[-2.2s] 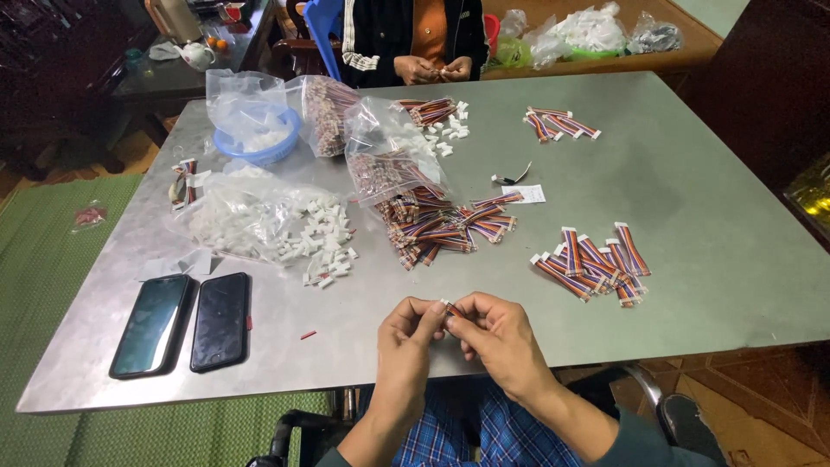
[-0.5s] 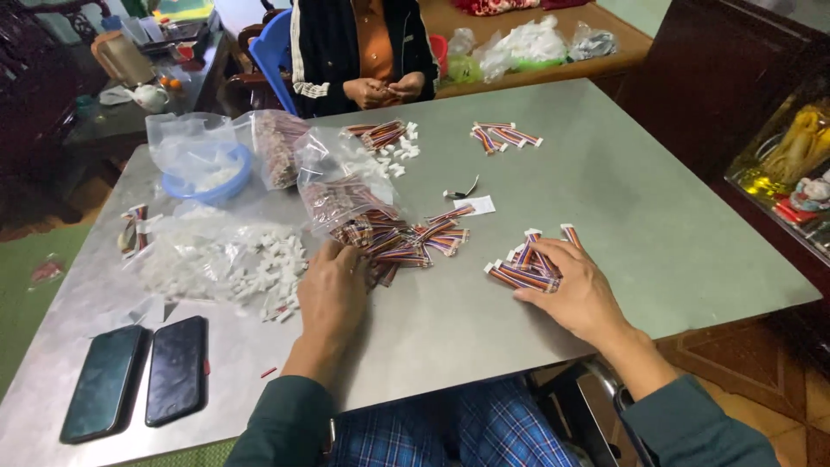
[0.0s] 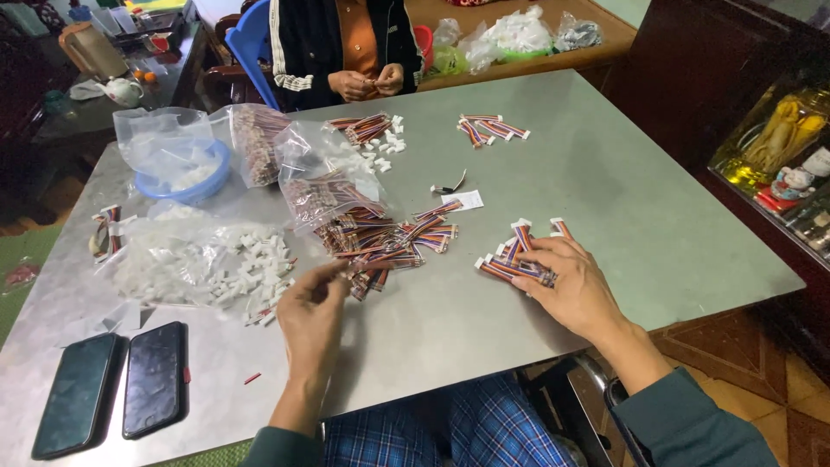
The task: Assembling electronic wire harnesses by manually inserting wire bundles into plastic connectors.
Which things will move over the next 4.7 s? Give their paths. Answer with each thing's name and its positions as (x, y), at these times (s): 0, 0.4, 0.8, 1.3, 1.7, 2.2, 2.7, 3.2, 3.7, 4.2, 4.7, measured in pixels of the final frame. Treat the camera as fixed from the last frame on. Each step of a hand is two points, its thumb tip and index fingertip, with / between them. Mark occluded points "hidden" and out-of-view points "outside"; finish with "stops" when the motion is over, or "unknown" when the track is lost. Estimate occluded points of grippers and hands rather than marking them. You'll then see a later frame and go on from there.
striped ribbon wire bundle: (350, 272) (383, 312) (351, 317) (358, 303) (378, 287) (412, 234) (392, 298) (411, 314) (387, 308) (395, 309) (399, 310)
left hand: (344, 282)/(348, 267) (361, 328)/(357, 309) (325, 331)/(336, 303) (343, 324)/(345, 305) (361, 285)/(354, 271) (356, 274)/(356, 277) (406, 337)/(407, 338) (411, 353)/(391, 337) (386, 335)/(394, 344) (394, 337)/(400, 348) (400, 343)/(400, 359)
right hand: (515, 283)/(516, 257) (462, 300)/(460, 286) (396, 288)/(387, 254) (373, 256)/(372, 263) (386, 294)/(382, 285) (427, 226)/(426, 226) (396, 317)/(394, 302) (406, 301)/(418, 317) (381, 337)/(385, 337) (388, 337)/(388, 331) (390, 331)/(402, 338)

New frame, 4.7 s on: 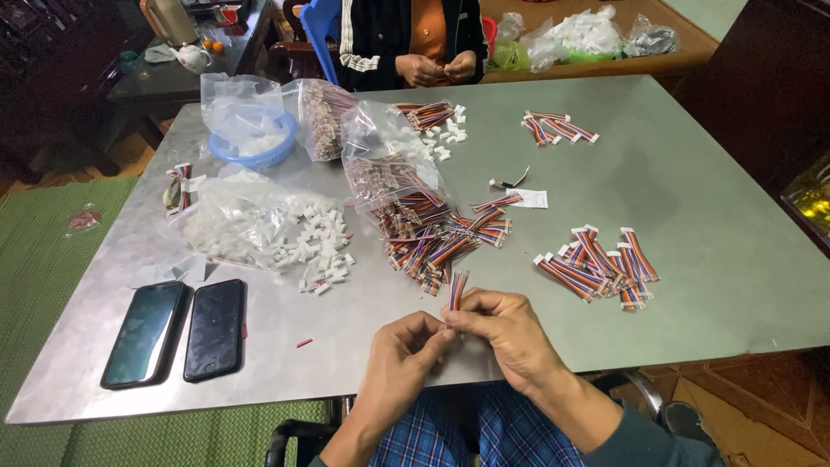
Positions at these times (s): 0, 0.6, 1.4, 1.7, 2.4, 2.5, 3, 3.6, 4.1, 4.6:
striped ribbon wire bundle: (455, 298) (458, 310) (457, 358) (462, 356) (449, 329) (443, 322) (463, 320) (461, 311) (451, 307) (453, 310)
small white plastic connector: hidden hidden hidden hidden hidden hidden (318, 289) (421, 307) (431, 303) (436, 302)
left hand: (453, 331)/(451, 346) (457, 335)/(459, 348) (450, 331)/(444, 337) (451, 325)/(447, 334) (439, 315)/(431, 326) (431, 312)/(426, 327) (326, 292)/(318, 283) (427, 312)/(425, 301) (433, 310)/(428, 299) (432, 302)/(436, 289)
right hand: (444, 318)/(456, 326) (449, 310)/(463, 323) (438, 345)/(458, 356) (440, 339)/(463, 349) (437, 329)/(443, 342) (437, 325)/(436, 333) (446, 314)/(447, 318) (452, 309)/(457, 322) (450, 306)/(446, 312) (448, 313)/(448, 317)

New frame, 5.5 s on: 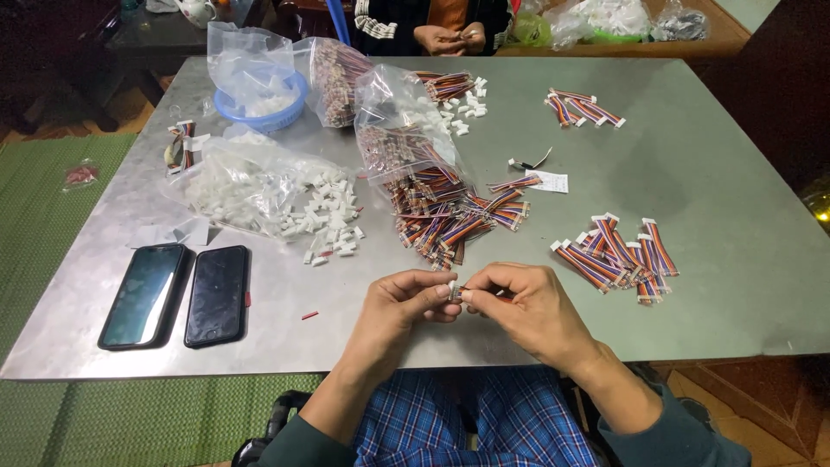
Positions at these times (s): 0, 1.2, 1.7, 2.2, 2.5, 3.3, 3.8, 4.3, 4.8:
left hand: (450, 288)/(454, 275) (453, 299)/(454, 282) (458, 304)/(458, 288) (461, 302)/(463, 285) (457, 301)/(460, 285) (453, 297)/(454, 280) (446, 295)/(451, 279) (451, 296)/(454, 282) (453, 295)/(457, 279)
right hand: (467, 293)/(465, 305) (470, 297)/(469, 308) (471, 306)/(473, 313) (467, 305)/(471, 311) (469, 304)/(469, 309) (464, 298)/(461, 294) (460, 294)/(457, 287) (463, 297)/(463, 293) (466, 292)/(466, 291)

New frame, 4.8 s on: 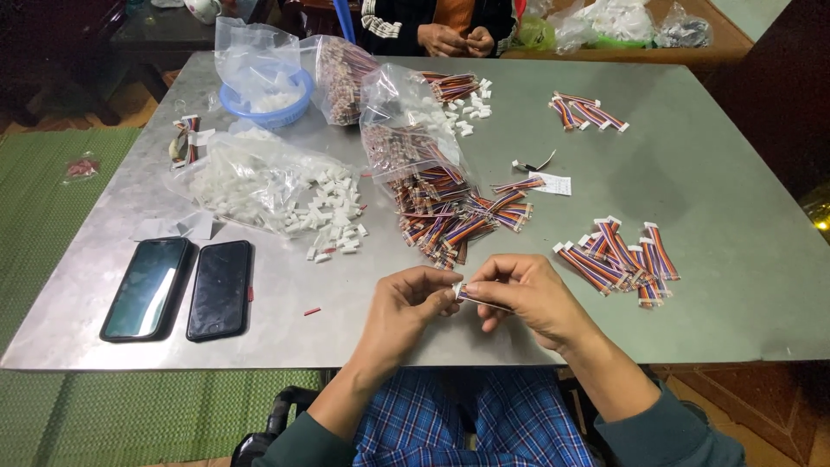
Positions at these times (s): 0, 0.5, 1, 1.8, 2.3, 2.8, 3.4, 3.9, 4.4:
striped ribbon wire bundle: (484, 301) (475, 299) (472, 295) (468, 289) (460, 290) (458, 290) (461, 290) (475, 303) (466, 291)
left hand: (456, 294)/(460, 278) (453, 293)/(458, 278) (453, 292)/(456, 277) (445, 285)/(451, 271) (444, 273)/(449, 289) (446, 276)/(449, 292) (443, 275)/(445, 293) (441, 274)/(444, 292) (449, 275)/(451, 291)
right hand: (469, 291)/(469, 290) (465, 294)/(464, 294) (458, 298)/(460, 301) (460, 290)/(456, 290) (458, 297)/(452, 297) (454, 290)/(454, 306) (451, 289)/(448, 295) (454, 281)/(454, 290) (461, 285)/(458, 288)

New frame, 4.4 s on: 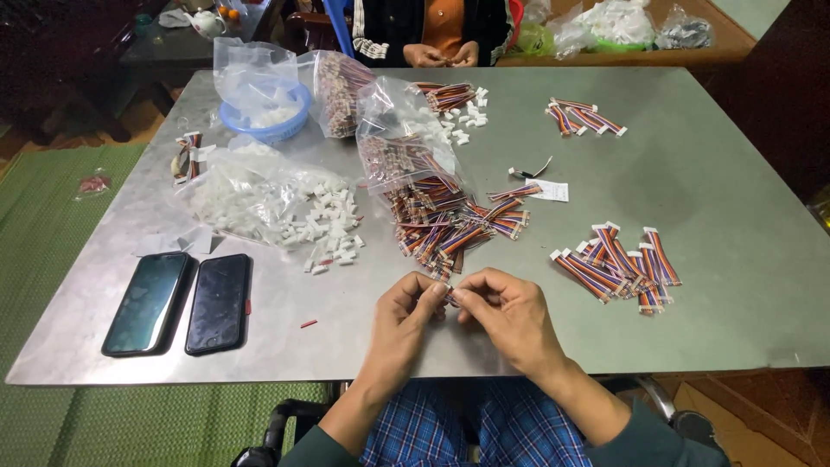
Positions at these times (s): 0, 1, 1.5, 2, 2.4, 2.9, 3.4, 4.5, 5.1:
striped ribbon wire bundle: (459, 301) (470, 306) (464, 303) (457, 297) (472, 321) (472, 315) (457, 299) (628, 233) (635, 227)
small white plastic connector: (449, 293) (451, 290) (452, 291) (447, 286) (449, 288) (449, 290) (444, 285) (610, 215) (610, 209)
striped ribbon wire bundle: hidden hidden hidden hidden hidden hidden hidden (456, 232) (473, 278)
clump of striped ribbon wires: hidden hidden hidden hidden (438, 252) (438, 252) (438, 252) (459, 265) (466, 263)
left hand: (442, 285)/(444, 301) (445, 287)/(450, 301) (451, 295)/(456, 299) (445, 288)/(446, 299) (446, 290)/(448, 297) (446, 287)/(451, 299) (439, 281)/(445, 297) (459, 228)/(452, 231) (468, 312)/(448, 304)
right hand: (454, 295)/(452, 298) (457, 287)/(460, 296) (457, 292)/(458, 301) (454, 299)/(453, 301) (459, 296)/(457, 301) (456, 292)/(457, 299) (452, 301)/(453, 307) (571, 262)/(589, 257) (464, 302)/(464, 310)

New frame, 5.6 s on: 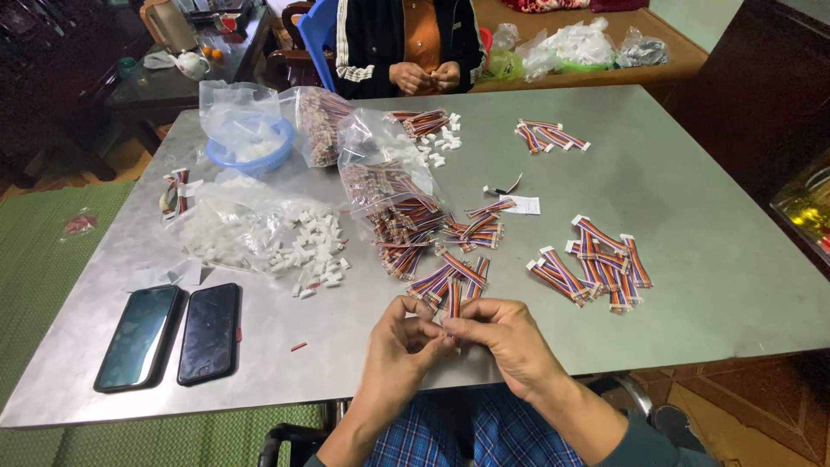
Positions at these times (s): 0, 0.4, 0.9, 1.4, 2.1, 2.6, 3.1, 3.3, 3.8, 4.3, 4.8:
striped ribbon wire bundle: (454, 306) (462, 339) (449, 343) (450, 344) (460, 343) (464, 362) (477, 326) (483, 327) (482, 324) (463, 317) (452, 309)
small white plastic connector: hidden hidden hidden hidden hidden hidden hidden hidden (375, 288) (389, 292) (432, 299)
few loose white plastic connectors: hidden hidden hidden hidden (314, 277) (314, 277) (314, 277) (318, 274) (348, 296) stops
left hand: (455, 337)/(430, 319) (448, 326)/(445, 309) (443, 317)/(444, 324) (442, 318)/(443, 326) (440, 321)/(444, 320) (455, 332)/(444, 341) (385, 300)/(375, 276) (345, 291)/(340, 265) (373, 307)/(355, 290) (398, 297)/(396, 286) (429, 303)/(427, 294)
right hand: (443, 324)/(452, 331) (450, 319)/(467, 336) (440, 331)/(453, 346) (437, 333)/(449, 347) (446, 324)/(461, 336) (453, 346)/(461, 354) (458, 312)/(455, 314) (461, 309)/(461, 319) (460, 308)/(465, 318) (448, 316)/(449, 321) (450, 309)/(449, 316)

